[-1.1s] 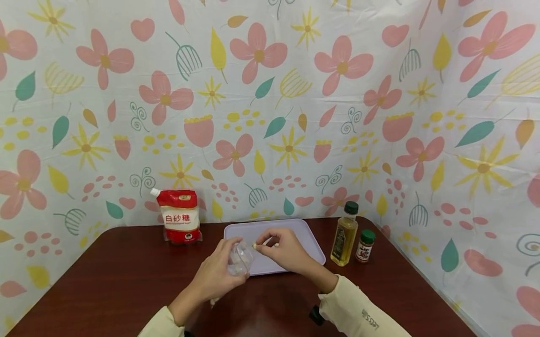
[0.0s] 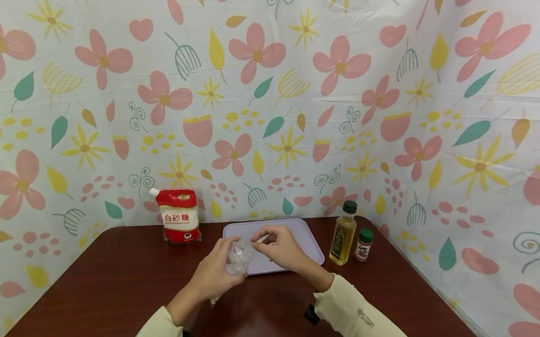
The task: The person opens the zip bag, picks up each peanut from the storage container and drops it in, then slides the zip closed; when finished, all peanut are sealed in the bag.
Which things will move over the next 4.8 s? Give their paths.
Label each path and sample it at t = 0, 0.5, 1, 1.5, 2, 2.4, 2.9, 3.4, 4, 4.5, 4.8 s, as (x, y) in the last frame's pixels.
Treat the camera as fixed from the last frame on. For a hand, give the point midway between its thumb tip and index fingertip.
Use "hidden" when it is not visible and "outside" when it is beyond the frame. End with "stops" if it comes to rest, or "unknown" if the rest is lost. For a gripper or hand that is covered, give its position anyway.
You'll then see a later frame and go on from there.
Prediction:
peanut in shell: hidden hidden hidden hidden hidden hidden hidden (249, 256) (253, 243) (245, 244) (243, 241)
left hand: (252, 256) (249, 254) (247, 252) (247, 253) (244, 250) (243, 250) (244, 251) (245, 253) (246, 254) stops
right hand: (260, 243) (261, 248) (254, 255) (249, 262) (247, 267) (246, 268) (251, 268) (257, 258) (261, 247) (253, 248) (249, 244)

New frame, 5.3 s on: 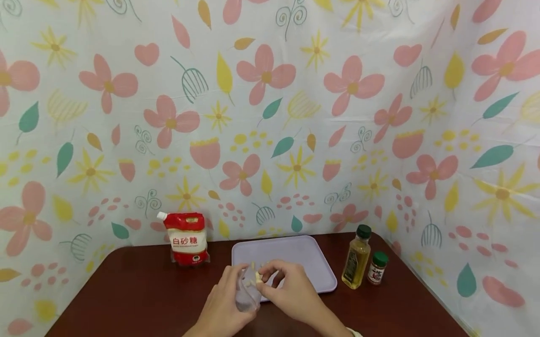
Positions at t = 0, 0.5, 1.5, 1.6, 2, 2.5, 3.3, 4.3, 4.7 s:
peanut in shell: hidden hidden hidden hidden (256, 281) (256, 281) hidden (262, 269) (266, 265)
left hand: (261, 286) (270, 286) (269, 279) (269, 278) (259, 277) (256, 279) (258, 280) stops
right hand: (265, 281) (272, 287) (272, 269) (275, 264) (273, 260) (263, 274) (266, 284) (269, 271) (272, 267)

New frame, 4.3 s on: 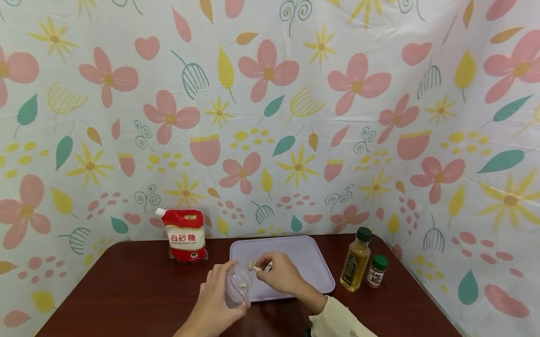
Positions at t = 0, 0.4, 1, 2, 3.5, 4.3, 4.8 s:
right hand: (265, 271) (267, 267) (258, 275) (257, 271) (252, 283) (250, 287) (257, 285)

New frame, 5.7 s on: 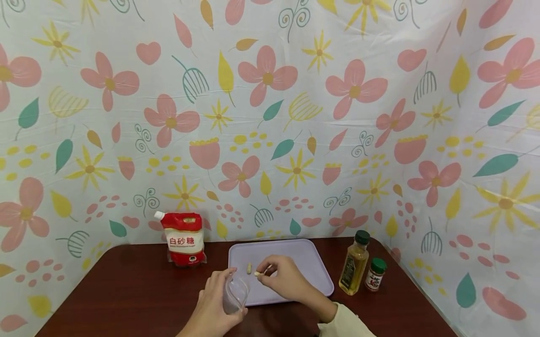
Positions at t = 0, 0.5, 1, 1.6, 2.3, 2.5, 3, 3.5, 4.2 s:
clear plastic zip bag: (235, 295) (242, 294) (246, 293) (246, 293) (245, 293) (245, 294) (246, 294) (245, 294) hidden
left hand: (251, 289) (259, 289) stops
right hand: (265, 276) (266, 274) (265, 278) (274, 271) (284, 265) (287, 265) (289, 267) (290, 269) (291, 271)

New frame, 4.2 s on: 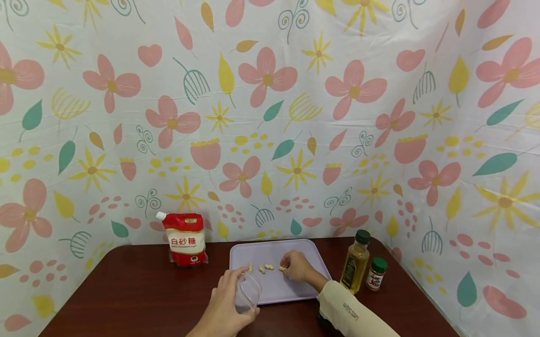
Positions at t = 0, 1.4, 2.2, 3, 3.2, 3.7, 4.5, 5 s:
peanut in shell: (283, 269) (276, 271) (261, 277) (259, 275) (256, 286) hidden hidden hidden
right hand: (292, 271) (281, 274) (268, 281) (268, 281) (267, 280) (273, 272) (278, 260) (277, 264)

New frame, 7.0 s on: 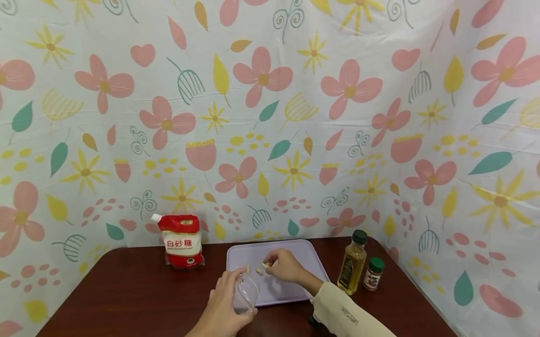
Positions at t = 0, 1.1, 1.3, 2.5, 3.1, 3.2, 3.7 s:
peanut in shell: (266, 265) (255, 269) (252, 272) hidden hidden hidden hidden
right hand: (273, 268) (263, 272) (261, 275) (263, 269) (266, 265) stops

